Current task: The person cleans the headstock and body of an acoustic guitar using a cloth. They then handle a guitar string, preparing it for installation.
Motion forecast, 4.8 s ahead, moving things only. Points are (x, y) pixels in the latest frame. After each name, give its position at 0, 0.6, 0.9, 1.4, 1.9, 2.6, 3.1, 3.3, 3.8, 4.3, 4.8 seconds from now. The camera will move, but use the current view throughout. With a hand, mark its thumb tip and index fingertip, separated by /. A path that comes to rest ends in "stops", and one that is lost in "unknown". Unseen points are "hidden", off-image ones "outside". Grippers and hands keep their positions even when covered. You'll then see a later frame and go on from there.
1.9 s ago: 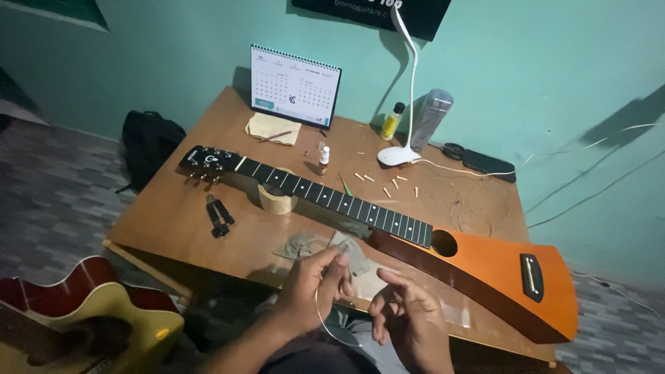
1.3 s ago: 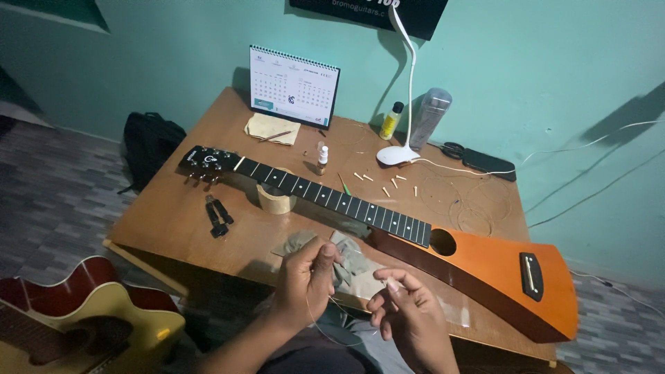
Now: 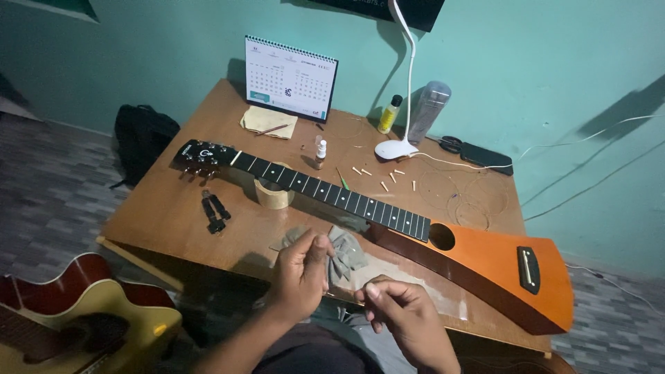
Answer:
thin metal guitar string: (335, 299) (336, 300) (333, 299) (332, 332) (339, 306) (344, 311) (323, 334) (323, 335) (321, 326) (321, 320) (321, 328)
left hand: (322, 241)/(330, 261) (315, 239)/(324, 258) (312, 235)/(321, 255) (315, 236)/(321, 255) (302, 231)/(315, 251) (309, 249)/(325, 264) (307, 237)/(317, 254) (312, 239)/(318, 256) (314, 235)/(320, 255) (312, 235)/(318, 256) (315, 243)/(324, 260)
right hand: (367, 289)/(357, 304) (378, 275)/(360, 280) (364, 289)/(367, 267) (376, 298)/(370, 307) (393, 270)/(379, 268) (373, 270)/(372, 275) (373, 286)/(368, 292) (367, 293)/(366, 293) (384, 288)/(375, 257) (389, 282)/(389, 277) (373, 280)/(383, 264)

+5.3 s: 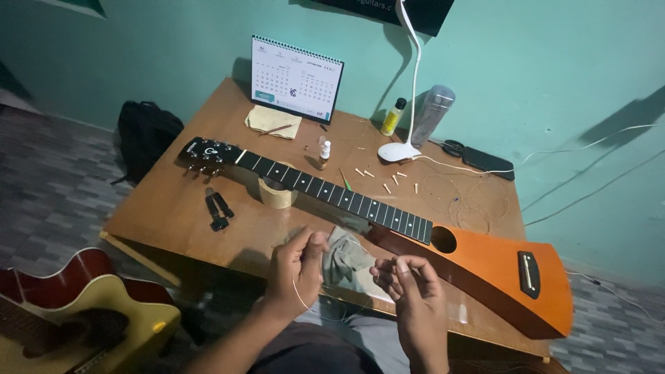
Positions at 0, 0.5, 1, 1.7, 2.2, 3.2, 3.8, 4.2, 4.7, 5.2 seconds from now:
thin metal guitar string: (317, 317) (318, 319) (322, 290) (341, 282) (366, 267) (392, 273) (446, 306) (490, 281) (514, 241) (497, 239)
left hand: (319, 238)/(326, 256) (329, 234)/(331, 250) (336, 208)/(333, 236) (335, 215)/(324, 235) (340, 232)/(340, 234) (333, 256)/(312, 264) (448, 315)/(443, 306) (462, 273)/(447, 281) (501, 234)/(488, 241) (491, 229)/(476, 237)
right hand: (401, 264)/(396, 266) (370, 281)/(376, 264) (368, 270)/(376, 241) (359, 299)/(355, 304) (396, 289)/(390, 290) (460, 296)/(460, 284) (455, 316)/(444, 305) (533, 305)/(528, 295) (562, 255)/(563, 252) (545, 261)/(545, 256)

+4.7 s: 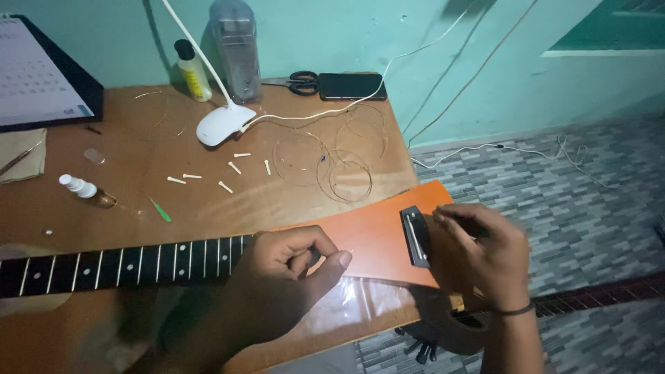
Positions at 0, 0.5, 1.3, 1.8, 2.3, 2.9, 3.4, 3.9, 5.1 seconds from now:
thin metal guitar string: (376, 241) (358, 239) (322, 264) (277, 257) (283, 259) (259, 283) (281, 265) (278, 255) (299, 240)
white bridge pin: (267, 167) (267, 167) (267, 167) (267, 167) (267, 167) (267, 167) (267, 167) (265, 165) (420, 219)
left hand: (345, 259)/(328, 283) (334, 250)/(317, 270) (289, 294)/(277, 293) (209, 298)/(211, 297) (220, 299)/(211, 309) (229, 303)/(223, 299) (264, 271)/(263, 271) (270, 261)/(267, 260) (268, 252)/(263, 256)
right hand: (443, 221)/(442, 215) (427, 232)/(426, 223) (404, 226)/(411, 225) (379, 216)/(395, 227) (396, 226)/(399, 224) (313, 272)/(301, 264) (289, 274)/(299, 267) (250, 161)/(253, 159) (423, 227)/(425, 221)

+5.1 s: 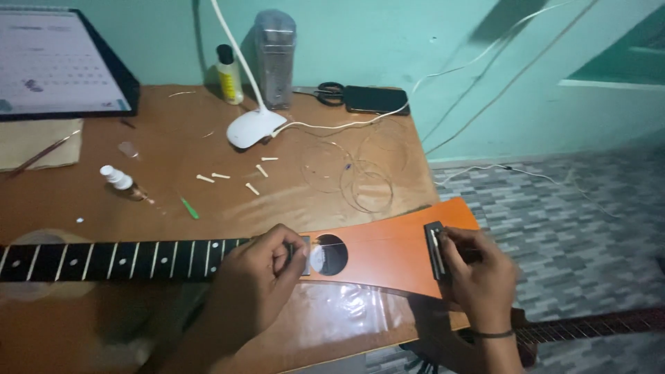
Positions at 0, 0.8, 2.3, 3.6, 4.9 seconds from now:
thin metal guitar string: (327, 245) (230, 266) (290, 283) (383, 249) (380, 249)
small gray cloth: (125, 322) hidden (288, 324) hidden (435, 227)
left hand: (302, 255)/(297, 258) (222, 270)/(223, 272) (272, 300)/(253, 283) (374, 260)/(368, 260) (373, 256)/(369, 259)

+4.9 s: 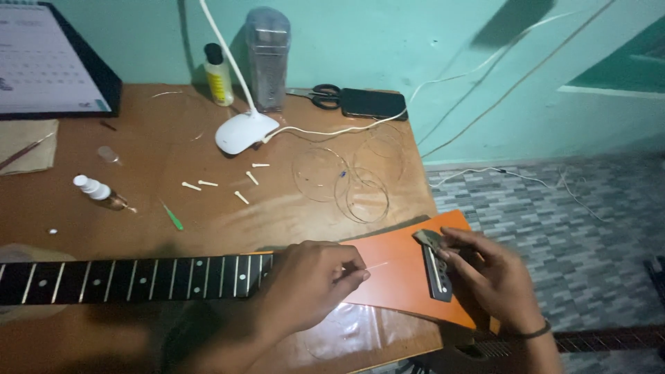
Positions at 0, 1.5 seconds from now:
thin metal guitar string: (372, 267) (357, 290)
left hand: (364, 276)/(360, 278) (351, 297)/(338, 306)
right hand: (445, 259)/(442, 236) (437, 242)/(447, 254)

